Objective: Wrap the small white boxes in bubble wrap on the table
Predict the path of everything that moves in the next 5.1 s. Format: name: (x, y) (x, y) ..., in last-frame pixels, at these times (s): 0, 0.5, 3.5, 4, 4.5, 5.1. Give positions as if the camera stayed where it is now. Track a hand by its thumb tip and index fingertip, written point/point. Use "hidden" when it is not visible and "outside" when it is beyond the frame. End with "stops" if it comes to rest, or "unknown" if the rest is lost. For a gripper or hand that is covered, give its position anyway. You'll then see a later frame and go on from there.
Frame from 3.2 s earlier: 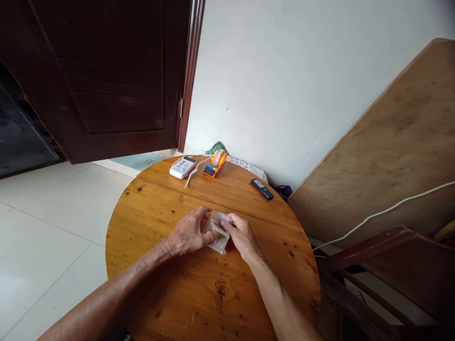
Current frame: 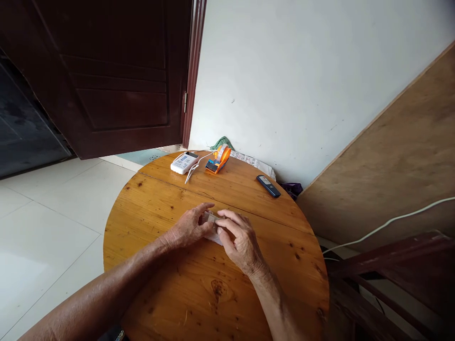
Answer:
pink bubble wrap sheet: (212, 228) (212, 229) (210, 219) (210, 219) (210, 219) (213, 228)
small white box: hidden (212, 229) (210, 217) (210, 217) (210, 217) (214, 227)

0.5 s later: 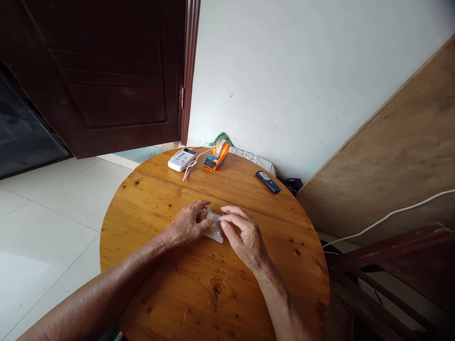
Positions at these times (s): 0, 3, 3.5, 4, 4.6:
pink bubble wrap sheet: (213, 226) (210, 216) (210, 216) (210, 216) (213, 225)
small white box: (212, 226) (211, 214) (211, 214) (211, 214) (214, 224)

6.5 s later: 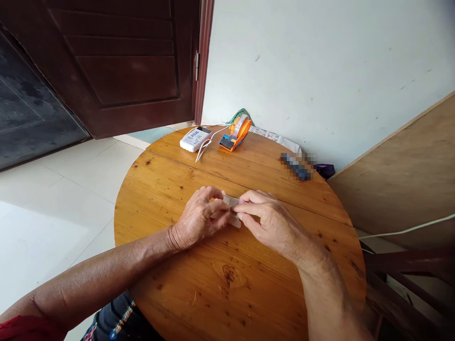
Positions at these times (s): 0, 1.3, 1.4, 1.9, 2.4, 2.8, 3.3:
small white box: hidden (228, 206) (227, 206) (229, 210) (229, 213) (229, 216) (229, 221)
left hand: (229, 211)/(228, 209) (222, 208)/(219, 185) (224, 210)/(221, 185) (225, 217)/(227, 186) (233, 205)/(232, 191) (228, 205)/(225, 203) (226, 197)/(216, 177)
right hand: (241, 210)/(232, 217) (232, 200)/(230, 193) (234, 194)/(233, 192) (240, 187)/(239, 178) (263, 178)/(266, 167) (246, 187)/(253, 171) (260, 193)/(259, 173)

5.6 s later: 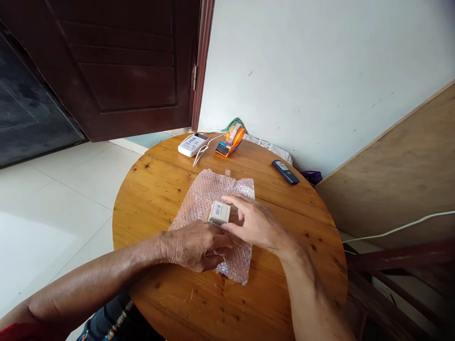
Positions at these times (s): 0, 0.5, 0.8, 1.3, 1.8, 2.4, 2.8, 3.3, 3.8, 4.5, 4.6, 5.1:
small white box: (220, 213) (281, 213) (288, 217) (288, 217) (288, 217) (288, 217) (261, 204) (239, 207) (223, 208) (220, 212) stops
left hand: (218, 257)/(232, 254) (229, 268)/(236, 248) unknown
right hand: (226, 221)/(219, 200) (287, 218)/(284, 207) (261, 222)/(247, 214) (242, 213)/(233, 200) (243, 210)/(238, 198) (268, 206)/(276, 189) (256, 206)/(260, 193) (236, 209)/(240, 199) (225, 217)/(226, 199) (223, 221)/(220, 200) (223, 222)/(220, 200) (240, 212)/(232, 196)

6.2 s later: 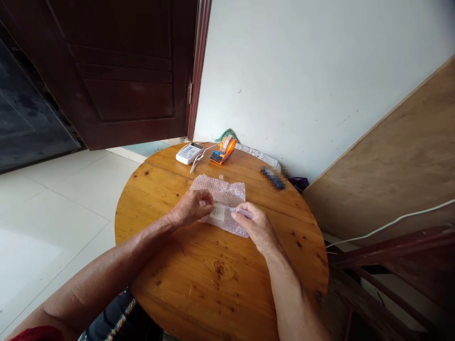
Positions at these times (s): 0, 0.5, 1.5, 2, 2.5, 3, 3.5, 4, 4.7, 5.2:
small white box: (218, 213) (218, 213) hidden hidden hidden (228, 216) (227, 215) hidden hidden hidden
left hand: (209, 207)/(210, 207) (209, 207)/(211, 208) (190, 207)/(184, 197) (213, 205)/(211, 207) (216, 212)/(219, 219) (217, 213)/(216, 213) (219, 215)/(221, 213) (221, 215)/(223, 212) (216, 211)/(221, 199) (216, 212)/(226, 202)
right hand: (232, 212)/(236, 215) (241, 208)/(240, 201) (205, 215)/(207, 210) (211, 218)/(210, 203) (227, 221)/(218, 202) (242, 209)/(248, 203) (234, 211)/(239, 197) (220, 200)/(225, 192) (225, 213)/(225, 191) (227, 201)/(224, 189)

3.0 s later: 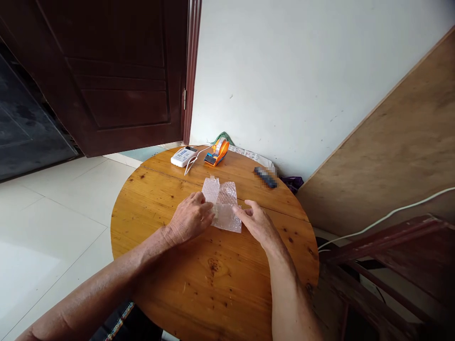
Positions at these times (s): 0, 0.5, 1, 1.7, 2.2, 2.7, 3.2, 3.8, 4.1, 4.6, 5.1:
pink bubble wrap sheet: (221, 204) (220, 201) (214, 195) (212, 196) (214, 196) (214, 198) (217, 194) (215, 213) (213, 218) (210, 217) (211, 210)
small white box: (221, 214) (220, 213) hidden hidden hidden hidden hidden hidden hidden hidden (210, 216)
left hand: (211, 212)/(210, 212) (212, 213)/(214, 212) (215, 213)/(217, 211) (210, 210)/(215, 198) (210, 211)/(219, 201) (211, 212)/(219, 204) (211, 212)/(216, 208) (209, 210)/(211, 205) (206, 221)/(212, 212) (209, 211)/(200, 216) (211, 212)/(215, 203)
right hand: (234, 207)/(241, 202) (227, 209)/(232, 196) (212, 198)/(218, 192) (217, 211)/(219, 190) (219, 199)/(218, 188) (216, 193)/(219, 197) (214, 192)/(215, 188) (216, 214)/(215, 216) (215, 225)/(212, 215) (213, 209)/(210, 213) (218, 202)/(217, 210)

